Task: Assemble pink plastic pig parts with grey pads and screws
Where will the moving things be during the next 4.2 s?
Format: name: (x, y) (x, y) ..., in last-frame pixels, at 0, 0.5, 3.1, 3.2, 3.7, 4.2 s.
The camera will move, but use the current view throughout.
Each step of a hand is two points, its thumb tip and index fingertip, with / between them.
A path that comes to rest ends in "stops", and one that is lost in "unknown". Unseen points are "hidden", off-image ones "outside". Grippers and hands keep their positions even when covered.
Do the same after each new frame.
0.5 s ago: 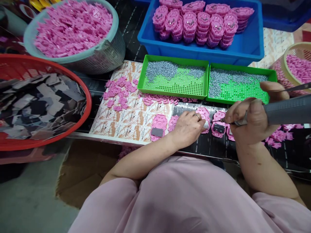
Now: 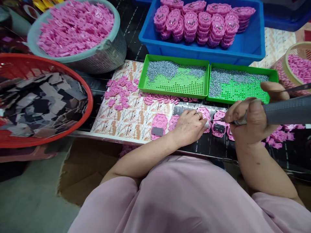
grey electric screwdriver: (277, 113) (275, 112) (283, 122) (279, 124) (273, 123) hidden
right hand: (251, 103)/(273, 87) (250, 103)/(271, 89) (264, 109)/(284, 89) (251, 113)/(273, 98) (233, 113)/(230, 115) unknown

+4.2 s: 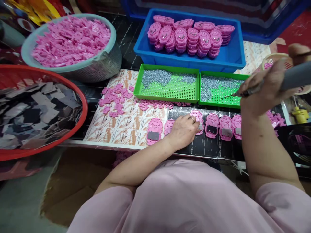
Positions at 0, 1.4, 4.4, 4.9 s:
grey electric screwdriver: hidden (283, 70) (265, 61) (262, 134)

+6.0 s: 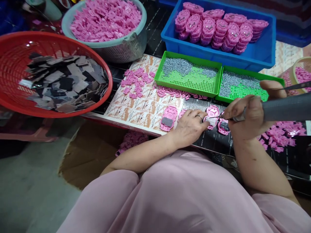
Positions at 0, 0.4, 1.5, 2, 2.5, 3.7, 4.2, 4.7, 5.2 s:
grey electric screwdriver: (275, 110) (263, 102) hidden hidden outside (262, 107) (257, 107) outside (296, 60)
pink pig part with grey pad: (183, 118) (183, 118) (185, 122) (185, 123) (196, 118) (200, 117) stops
left hand: (207, 126)/(208, 123) (206, 126)/(213, 122) (185, 129)/(185, 123) (185, 130)/(185, 125) (196, 125)/(196, 121) (201, 123)/(200, 120) (201, 123)/(198, 122) (199, 123)/(198, 121) (198, 123)/(199, 121)
right hand: (251, 99)/(267, 87) (234, 96)/(242, 89) unknown

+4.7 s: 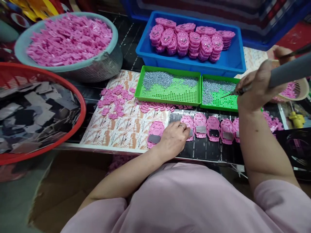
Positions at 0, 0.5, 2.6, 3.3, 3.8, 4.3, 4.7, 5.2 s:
grey electric screwdriver: (279, 76) (261, 71) (276, 75) (257, 70) (248, 85) (236, 106) (218, 135) (216, 136)
left hand: (188, 134)/(187, 132) (187, 134)/(188, 131) (189, 134)/(188, 131) (189, 134)/(189, 131) (189, 136)/(191, 127) (182, 134)/(192, 124) stops
right hand: (266, 58)/(275, 59) (245, 62)/(249, 62) (265, 58)/(263, 64) (239, 64)/(246, 63) unknown

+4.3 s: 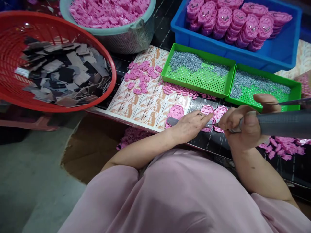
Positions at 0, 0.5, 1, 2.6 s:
grey electric screwdriver: (292, 98) (270, 124) (267, 123) outside
left hand: (200, 123)/(212, 115) (200, 124)/(212, 116) (200, 124)/(213, 115) (201, 124)/(208, 121)

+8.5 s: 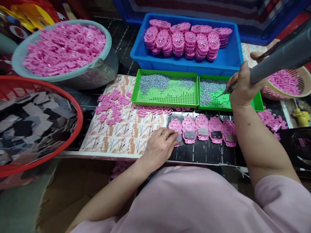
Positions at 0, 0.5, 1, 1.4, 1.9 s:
grey electric screwdriver: (265, 69) (244, 98) (213, 142) (204, 142) (201, 143)

